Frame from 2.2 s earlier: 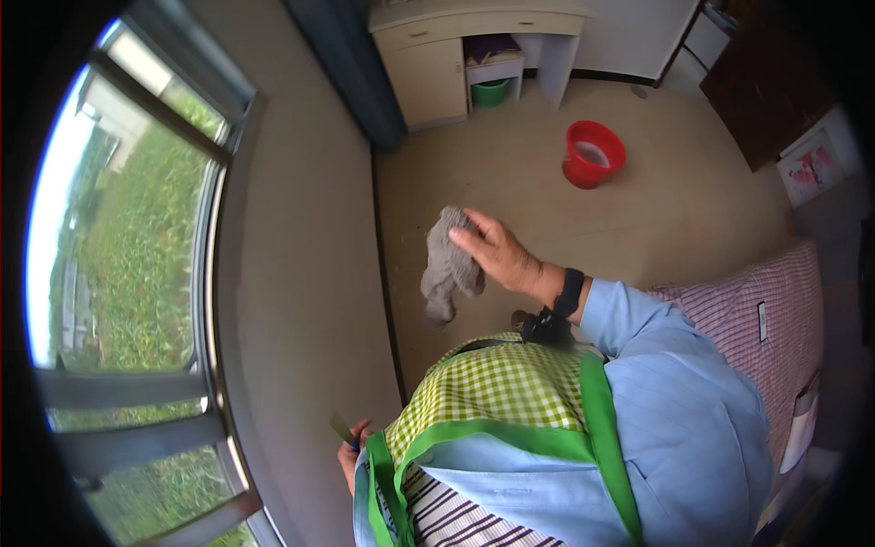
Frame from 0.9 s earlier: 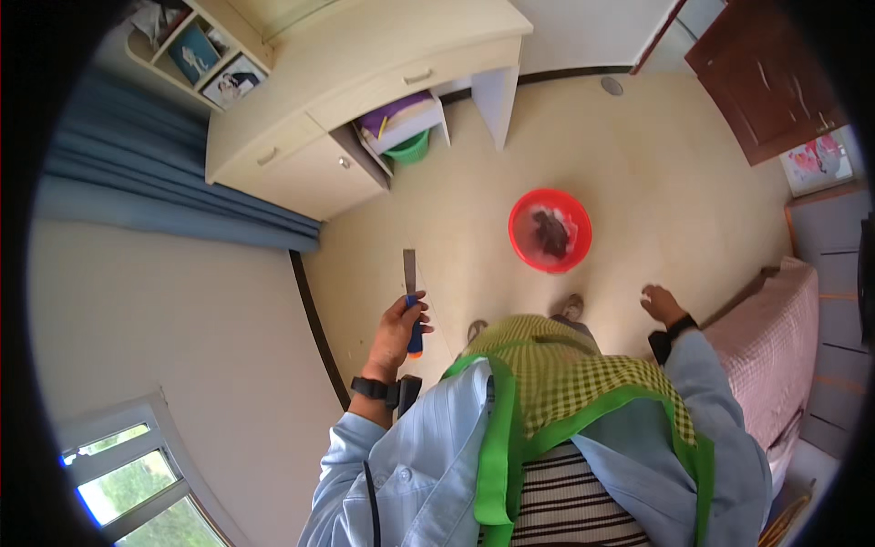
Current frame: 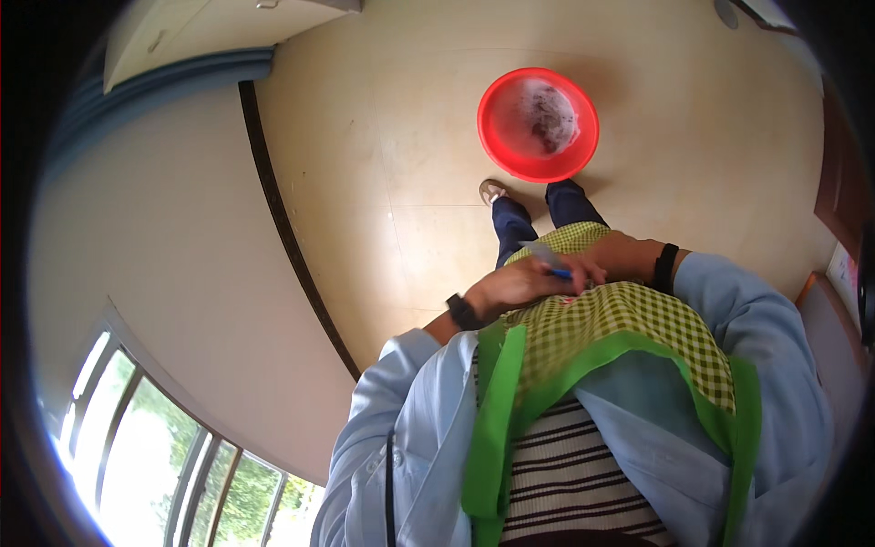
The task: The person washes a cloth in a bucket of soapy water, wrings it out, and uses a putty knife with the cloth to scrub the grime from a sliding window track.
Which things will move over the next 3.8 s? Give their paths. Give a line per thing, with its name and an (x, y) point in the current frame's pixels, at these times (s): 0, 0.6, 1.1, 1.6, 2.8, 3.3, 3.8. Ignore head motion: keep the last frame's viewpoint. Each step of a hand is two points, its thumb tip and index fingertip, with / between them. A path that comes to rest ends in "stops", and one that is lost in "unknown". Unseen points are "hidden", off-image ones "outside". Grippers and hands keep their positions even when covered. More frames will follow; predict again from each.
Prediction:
gray cloth: (545, 123) (545, 123) (545, 123) (545, 123) (536, 142) (555, 121) (566, 120)
left hand: (575, 289)/(582, 295) (575, 292)/(587, 269) (557, 288)/(558, 256) (503, 237)/(516, 232) (523, 133)/(534, 129) (536, 146)/(522, 129) (508, 150)/(504, 146)
right hand: (592, 279)/(593, 272) (575, 235)/(572, 223) (566, 240)/(557, 214) (560, 250)/(555, 241) (531, 137)/(531, 136) (576, 121)/(573, 107) (591, 132)/(586, 118)

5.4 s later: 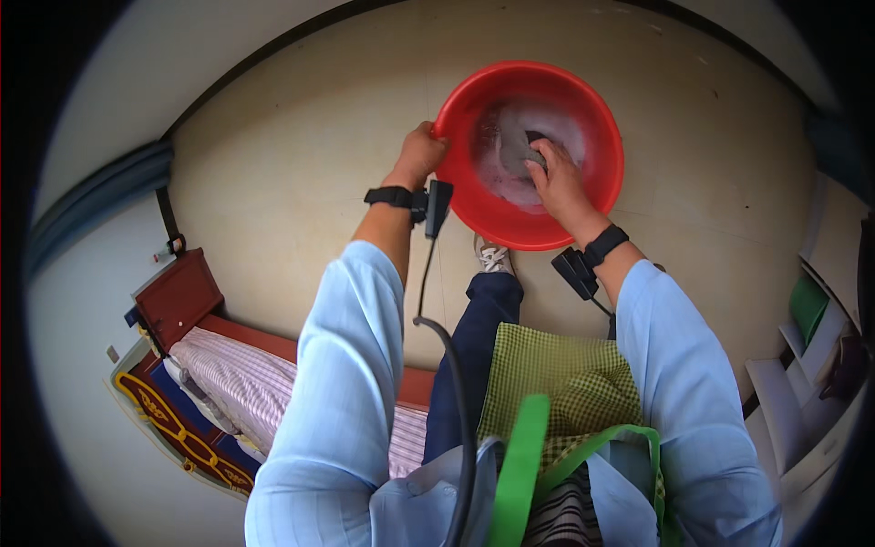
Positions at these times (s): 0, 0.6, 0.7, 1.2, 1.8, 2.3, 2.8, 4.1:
gray cloth: (521, 148) (522, 161) (490, 169) (495, 183) (486, 150) (495, 156) (501, 200) (506, 192)
red plastic bucket: (528, 156) (488, 133) stops
left hand: (435, 135)/(426, 124) (467, 196)/(485, 194) (452, 187)/(472, 198) (485, 161)/(501, 162) (505, 203)/(500, 199) (476, 193)/(485, 188) (466, 167)/(496, 177) (508, 230)/(514, 175)
right hand: (522, 166)/(524, 147) (531, 177)/(529, 162) (488, 188)/(494, 169) (496, 191)/(505, 186) (554, 193)/(537, 134) (536, 171)/(508, 128) (511, 171)/(498, 175) (507, 248)/(531, 168)

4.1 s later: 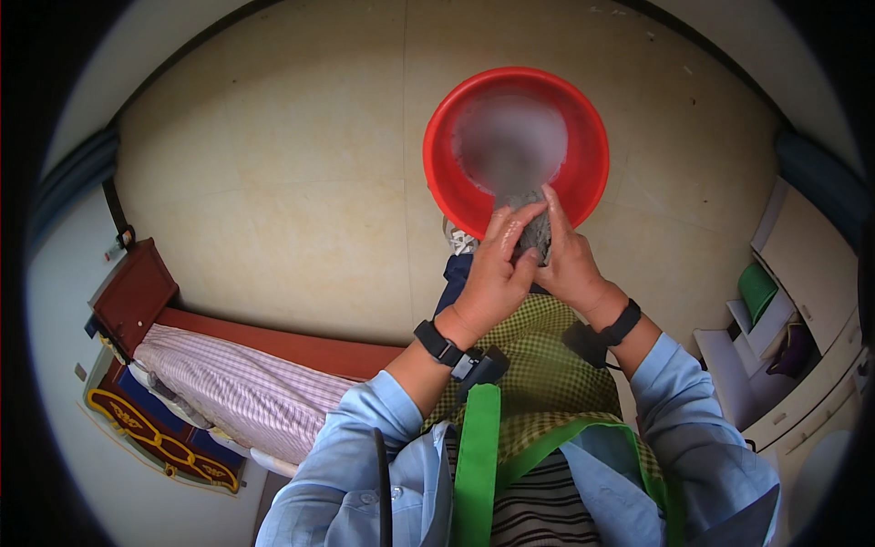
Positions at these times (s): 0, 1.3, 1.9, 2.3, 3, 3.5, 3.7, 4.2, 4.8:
gray cloth: (526, 216) (511, 236) (513, 156) (522, 154) (585, 189) (508, 172) (518, 191) (539, 203) (541, 174)
left hand: (528, 254)/(541, 207) (504, 196)/(513, 192) (501, 213)/(500, 192) (484, 207)/(486, 189) (527, 204)/(527, 156) (510, 169)/(526, 160) (514, 186)/(537, 180) (520, 189)/(554, 192) (541, 212)/(516, 164)
right hand: (518, 262)/(544, 189) (504, 258)/(504, 235) (547, 165)/(546, 141) (530, 178)/(519, 172) (627, 226)/(620, 188) (515, 244)/(518, 189) (584, 203)/(596, 165) (560, 145)/(550, 123) (566, 163)/(577, 129)

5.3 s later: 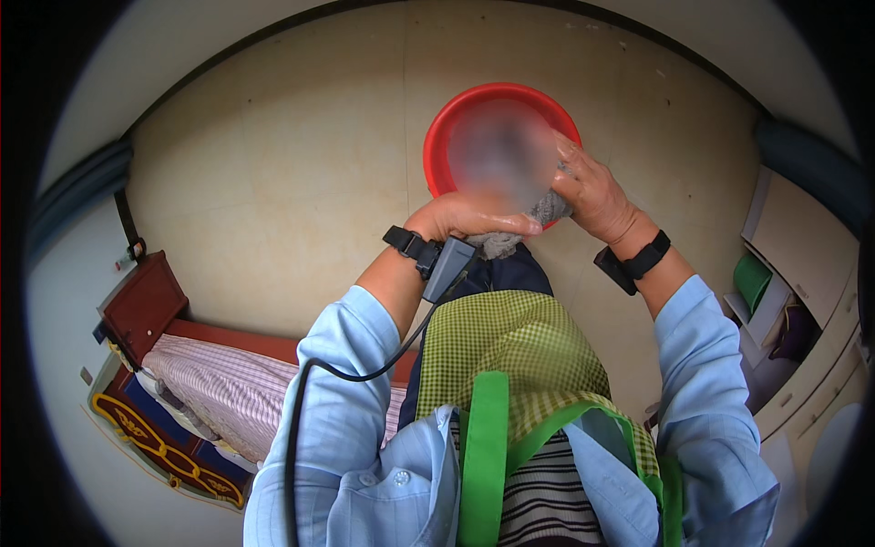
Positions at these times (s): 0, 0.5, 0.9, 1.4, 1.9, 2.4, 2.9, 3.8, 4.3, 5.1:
gray cloth: (537, 212) (539, 204) (538, 207) (541, 181) (462, 299) (484, 302) (551, 232) (82, 269) hidden hidden
left hand: (535, 228)/(539, 213) (532, 219)/(524, 193) (534, 226)/(522, 198) (548, 242)/(542, 200) (446, 315)/(487, 234) (498, 354)/(465, 264) (520, 247)/(516, 217) (86, 317)/(85, 219) unknown
right hand: (555, 181)/(532, 163) (553, 215)/(551, 188) (540, 229)/(552, 176) (480, 291)/(476, 236) (529, 263)/(506, 232) (509, 299)/(446, 270) (558, 249)/(520, 207) unknown

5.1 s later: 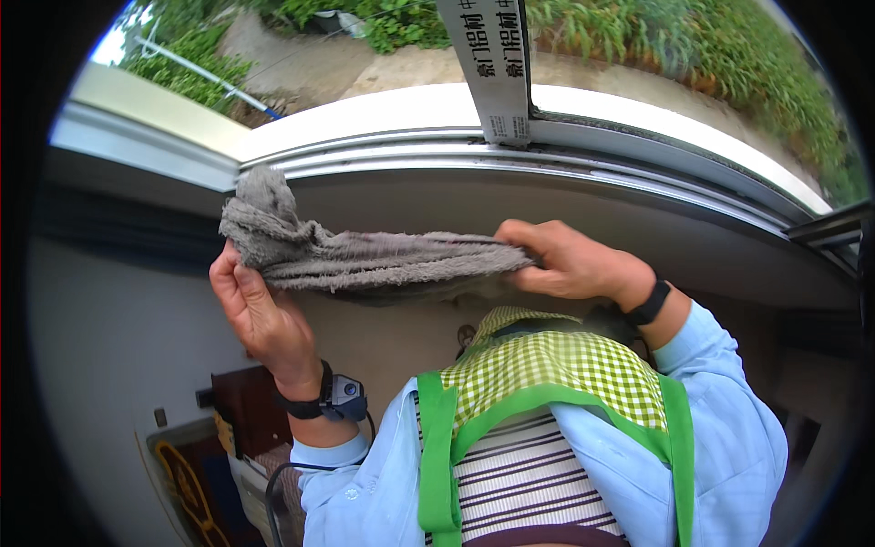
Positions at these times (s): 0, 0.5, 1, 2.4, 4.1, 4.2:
gray cloth: (369, 256) (551, 250) (633, 255) (515, 168) (364, 119) (424, 101)
left hand: (235, 269)/(232, 243) (438, 223)/(441, 223) (521, 240)/(549, 187) (333, 158)/(340, 150) (252, 146)/(263, 132) (349, 116)/(364, 105)
right hand: (516, 280)/(497, 254) (667, 300)/(679, 267) (747, 304)/(758, 276) (693, 202)/(702, 208) unknown

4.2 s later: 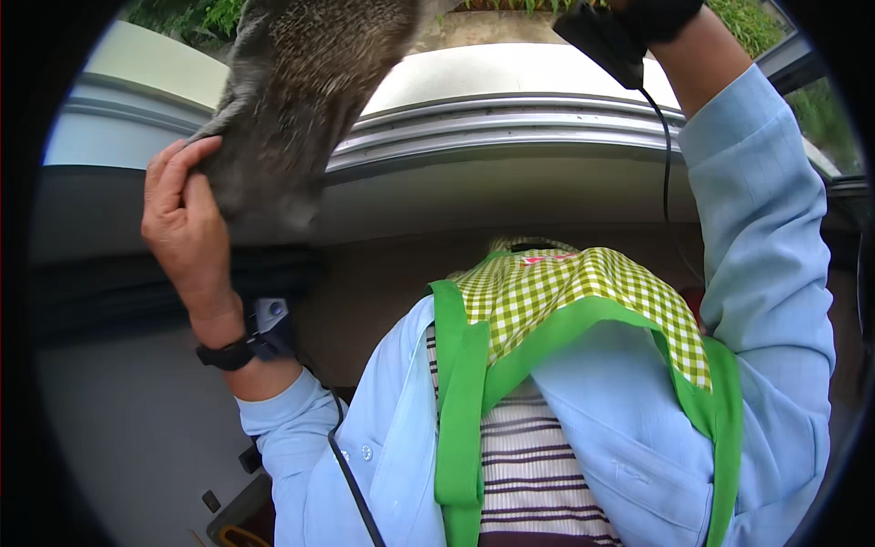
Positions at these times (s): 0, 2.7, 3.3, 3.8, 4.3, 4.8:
gray cloth: (301, 96) (585, 110) (700, 126) (659, 120) (566, 113) (433, 126)
left hand: (190, 169)/(209, 141) (362, 88)/(377, 88) (606, 126)/(638, 125) (553, 134)/(582, 128) (397, 144)/(418, 134) (313, 173)/(326, 165)
right hand: outside (632, 144)/(631, 120) (769, 154)/(775, 133) (704, 156)/(727, 149) (614, 147)/(647, 115) (510, 151)/(515, 132)

